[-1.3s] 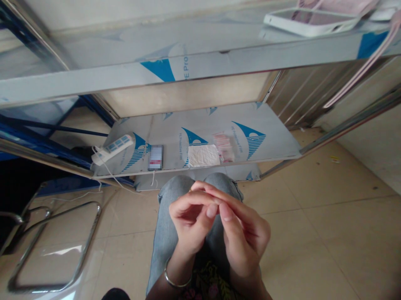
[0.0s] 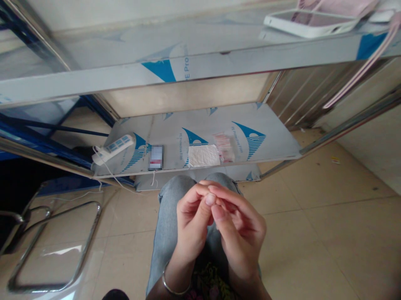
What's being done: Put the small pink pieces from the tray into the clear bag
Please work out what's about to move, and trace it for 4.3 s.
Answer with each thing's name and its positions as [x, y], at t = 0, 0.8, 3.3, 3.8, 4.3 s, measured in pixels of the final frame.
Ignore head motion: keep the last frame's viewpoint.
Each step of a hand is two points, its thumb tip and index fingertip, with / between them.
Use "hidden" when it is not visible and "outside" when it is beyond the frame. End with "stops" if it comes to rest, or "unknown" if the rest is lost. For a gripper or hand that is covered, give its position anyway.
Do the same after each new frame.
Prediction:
small clear plastic bag: [224, 148] [224, 148] [223, 144] [200, 145] [202, 140]
left hand: [208, 196]/[217, 206] [214, 198]/[224, 199] [199, 150]/[198, 148] [198, 137]/[199, 136] [197, 138]/[199, 137]
right hand: [212, 206]/[213, 191] [215, 208]/[217, 189] [230, 143]/[232, 144] [200, 137]/[202, 137] [201, 136]/[202, 143]

